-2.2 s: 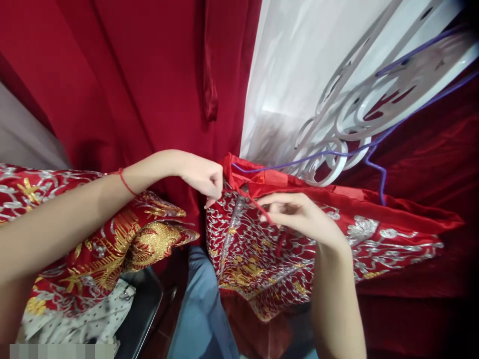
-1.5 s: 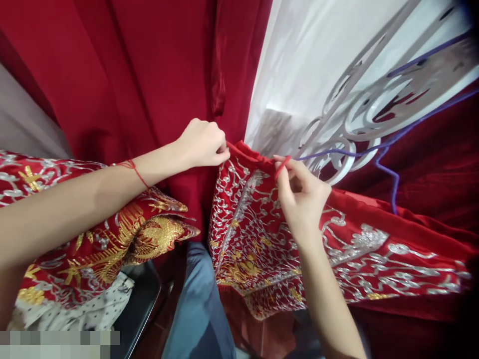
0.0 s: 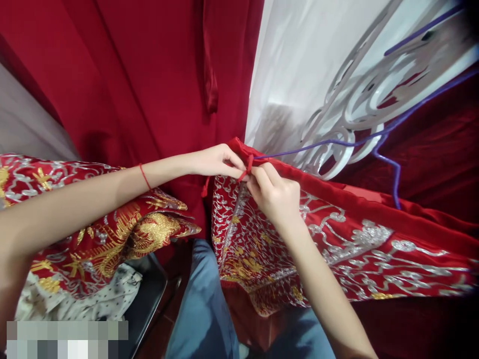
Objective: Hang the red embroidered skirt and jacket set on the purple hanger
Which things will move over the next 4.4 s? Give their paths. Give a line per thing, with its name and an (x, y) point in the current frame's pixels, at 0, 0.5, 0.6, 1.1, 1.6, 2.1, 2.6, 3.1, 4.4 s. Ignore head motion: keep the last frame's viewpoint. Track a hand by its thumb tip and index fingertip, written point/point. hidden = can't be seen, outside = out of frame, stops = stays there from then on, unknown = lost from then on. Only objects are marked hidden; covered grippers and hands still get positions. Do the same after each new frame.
red embroidered skirt: (283, 244) (276, 237) (279, 240) (285, 239) (291, 247) (293, 251) (293, 246) (283, 251) (319, 304)
left hand: (246, 181)/(245, 183) (247, 145)/(238, 147) (244, 151)/(236, 151) (222, 157)/(217, 156) (215, 155)/(212, 150) (218, 157)/(211, 156) (235, 139)/(234, 143) (231, 156)/(231, 156) (237, 189)/(238, 178)
right hand: (251, 174)/(250, 175) (276, 177)/(276, 178) (281, 179)/(281, 179) (286, 187)/(287, 189) (284, 191)/(286, 196) (288, 191)/(290, 197) (326, 240)/(339, 222) (416, 231)/(427, 240) (404, 198)/(383, 206)

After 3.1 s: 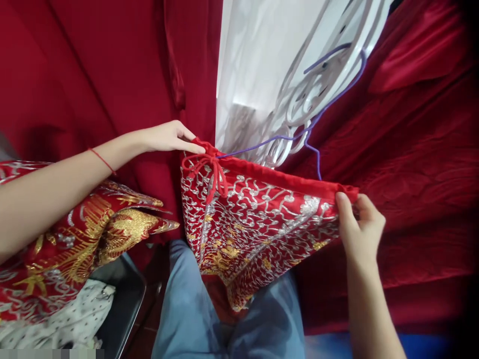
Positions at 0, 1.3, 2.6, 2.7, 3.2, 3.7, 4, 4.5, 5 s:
red embroidered skirt: (251, 224) (276, 255) (262, 283) (262, 283) (262, 283) (262, 283) (289, 233) (285, 265) (286, 273)
red and gold embroidered jacket: (82, 239) (82, 239) (82, 239) (82, 239) outside outside (140, 228) (115, 199) (162, 220)
left hand: (202, 150)/(202, 149) (210, 178)/(210, 169) (83, 279)/(105, 264) (78, 281)/(101, 266) outside/(14, 344) (56, 293)/(48, 273) (142, 161)/(134, 188) (132, 113)/(132, 121) (211, 165)/(202, 168)
right hand: (332, 195)/(338, 201) (326, 174)/(315, 182) (294, 202)/(315, 176) (280, 208)/(299, 181) (41, 295)/(33, 295) (131, 267)/(127, 250) (198, 166)/(208, 145) (221, 186)/(234, 192) (257, 199)/(249, 179)

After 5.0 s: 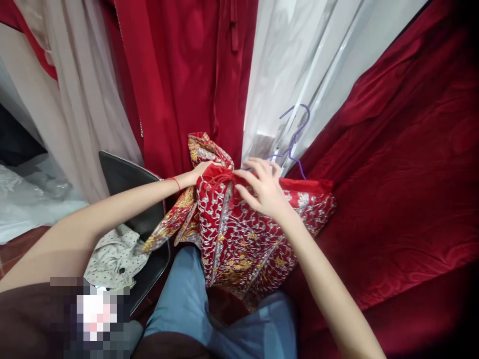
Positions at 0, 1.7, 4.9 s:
red embroidered skirt: (251, 231) (267, 232) (267, 232)
red and gold embroidered jacket: (191, 194) (255, 162) (220, 207)
left hand: (226, 171)/(221, 172) (281, 165)/(261, 169) (241, 192)/(242, 194)
right hand: (239, 183)/(238, 173) (265, 177)/(268, 179) (295, 160)/(278, 178)

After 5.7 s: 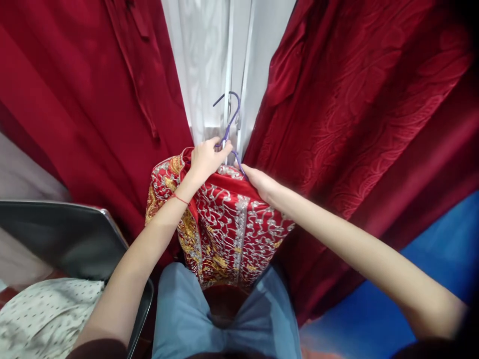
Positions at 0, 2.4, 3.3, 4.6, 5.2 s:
red and gold embroidered jacket: (176, 199) (177, 191) (195, 187) (205, 186) (203, 186)
left hand: (229, 140)/(223, 151) (232, 142)/(225, 147) (250, 154)/(253, 159) (269, 167)/(255, 178) (270, 167)/(261, 175)

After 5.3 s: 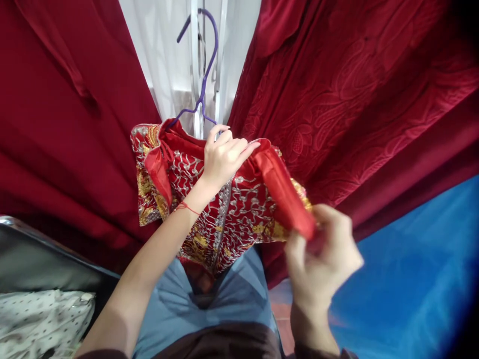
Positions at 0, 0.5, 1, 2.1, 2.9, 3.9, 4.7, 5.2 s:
red and gold embroidered jacket: (172, 175) (167, 174) (168, 169) (163, 178) (168, 196) (166, 211) (216, 180) (215, 185)
left hand: (258, 146)/(247, 152) (259, 162)/(243, 161) (249, 175)/(240, 165) (254, 172)/(245, 155) (244, 150)/(245, 122) (163, 127)/(165, 140) (175, 156)/(154, 131) (186, 202)/(181, 216)
right hand: (294, 221)/(300, 206) (318, 222)/(316, 209) (300, 232)/(307, 241) (250, 224)/(255, 231) (248, 200)/(244, 211) (246, 160)/(246, 169) (201, 194)/(206, 191) (197, 207)/(199, 218)

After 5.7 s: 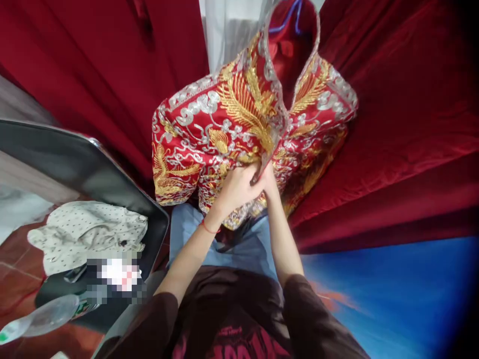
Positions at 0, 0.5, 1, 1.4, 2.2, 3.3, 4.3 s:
red and gold embroidered jacket: (254, 130) (260, 130) (264, 135) (260, 135) (256, 138) (252, 141) (251, 137)
left hand: (261, 177)/(259, 178) (225, 202)/(224, 207) (218, 204)/(216, 203) (223, 210)/(223, 208) (230, 211)/(229, 212) stops
right hand: (248, 156)/(254, 170) (234, 209)/(236, 214) (248, 207)/(250, 209) (232, 212)/(234, 212) stops

